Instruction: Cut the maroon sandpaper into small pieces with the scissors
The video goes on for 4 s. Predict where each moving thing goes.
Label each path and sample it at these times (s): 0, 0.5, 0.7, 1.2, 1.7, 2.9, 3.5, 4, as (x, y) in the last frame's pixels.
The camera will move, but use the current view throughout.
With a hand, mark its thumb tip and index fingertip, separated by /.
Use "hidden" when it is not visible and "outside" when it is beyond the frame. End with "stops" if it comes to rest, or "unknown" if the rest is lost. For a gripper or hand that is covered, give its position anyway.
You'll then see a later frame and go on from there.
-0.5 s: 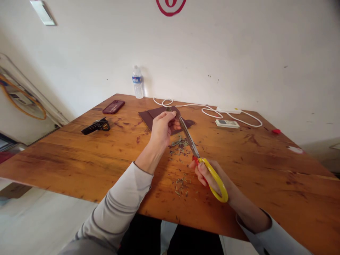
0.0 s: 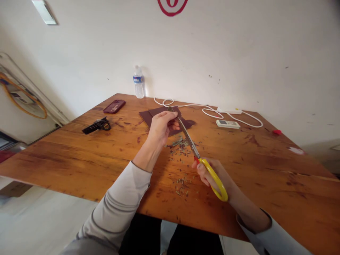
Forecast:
right hand: (194, 166)/(204, 174) (193, 164)/(205, 179) (193, 162)/(206, 178) (196, 162)/(198, 176) (192, 162)/(201, 174) (193, 165)/(205, 176) (193, 163)/(202, 178) (197, 163)/(197, 175)

